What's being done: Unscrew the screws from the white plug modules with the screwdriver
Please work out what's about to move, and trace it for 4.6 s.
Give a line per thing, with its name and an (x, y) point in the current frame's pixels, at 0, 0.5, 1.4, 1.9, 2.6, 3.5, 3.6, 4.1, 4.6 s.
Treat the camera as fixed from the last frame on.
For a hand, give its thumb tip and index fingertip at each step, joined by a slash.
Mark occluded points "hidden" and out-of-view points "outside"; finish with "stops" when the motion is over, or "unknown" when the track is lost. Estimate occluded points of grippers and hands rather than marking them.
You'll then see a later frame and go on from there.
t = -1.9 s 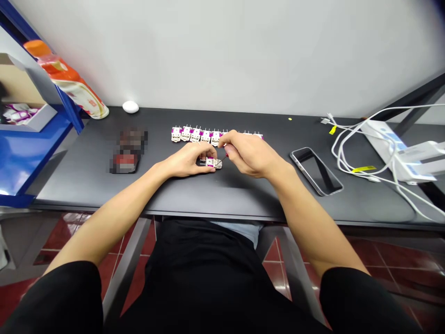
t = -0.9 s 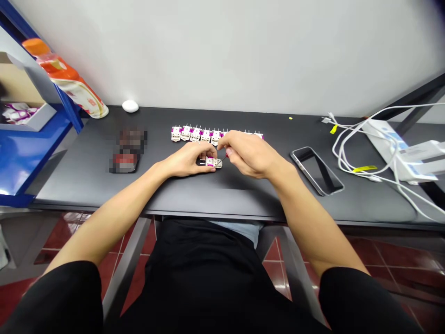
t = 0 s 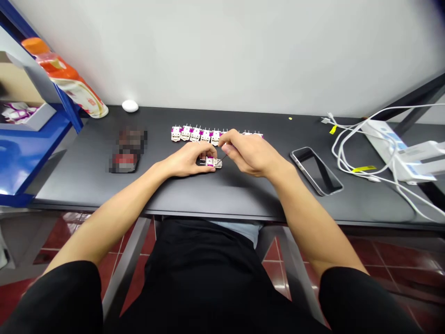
right hand: (223, 148)/(218, 147) (226, 149)/(217, 149) (227, 148)/(217, 148) (227, 150)/(211, 147) (227, 150)/(214, 139) (225, 148)/(214, 142) stops

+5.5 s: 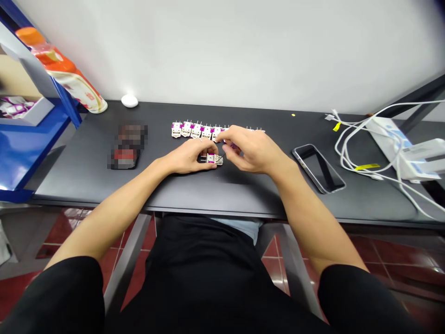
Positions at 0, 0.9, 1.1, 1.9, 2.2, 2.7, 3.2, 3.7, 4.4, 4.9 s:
right hand: (227, 146)/(216, 141) (230, 142)/(220, 142) (232, 143)/(218, 143) (229, 147)/(224, 146) (232, 150)/(226, 150) (230, 145)/(224, 144) stops

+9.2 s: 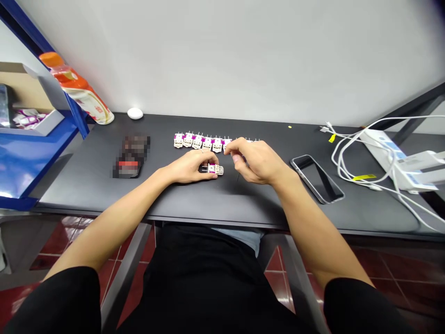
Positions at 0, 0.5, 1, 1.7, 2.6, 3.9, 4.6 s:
small purple-handled screwdriver: (236, 163) (230, 161) (223, 163) (225, 158) (224, 162) (224, 169) (226, 172)
white and purple plug module: (216, 170) (213, 162) (208, 163) (213, 154) (212, 154) (207, 160) (194, 164)
left hand: (217, 176)/(216, 169) (211, 168)/(214, 158) (206, 166)/(216, 166) (214, 160)/(212, 151) (219, 161)/(211, 151) (211, 157)/(205, 155) (198, 168)/(203, 157)
right hand: (236, 156)/(223, 154) (221, 165)/(218, 155) (218, 163)/(218, 163) (222, 159)/(220, 157) (218, 162)/(216, 164) (220, 173)/(220, 174) (222, 176)/(214, 177)

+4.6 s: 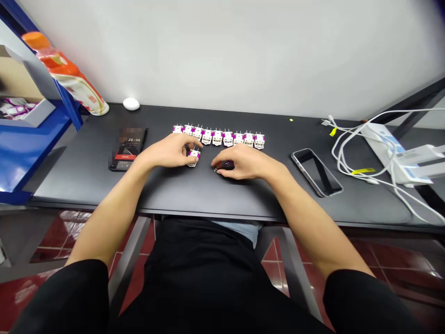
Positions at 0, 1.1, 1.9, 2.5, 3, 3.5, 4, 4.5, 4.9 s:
small purple-handled screwdriver: (225, 165) (181, 151) (201, 141) (217, 134) (225, 127) (228, 133) (223, 138) (223, 136) (223, 144)
white and purple plug module: (194, 157) (162, 134) hidden hidden hidden (166, 133) stops
white and purple plug module: (178, 130) (178, 130) (176, 131) (175, 133) (184, 151) (207, 159) (211, 161) (212, 161) (215, 162)
tiny metal screw: (214, 171) hidden hidden hidden hidden hidden (165, 143) stops
left hand: (197, 161)/(202, 150) (166, 131)/(164, 127) (171, 129)/(170, 128) (179, 146)/(183, 128) (186, 159)/(186, 147) (205, 170)/(214, 154) (207, 167)/(210, 160) (210, 167)/(209, 159) (214, 170)/(210, 161)
right hand: (221, 170)/(213, 171) (182, 150)/(178, 157) (173, 141)/(167, 145) (219, 137)/(209, 126) (224, 134)/(212, 120) (219, 134)/(219, 129) (215, 141)/(213, 133) (216, 139)/(213, 131) (222, 129)/(224, 140)

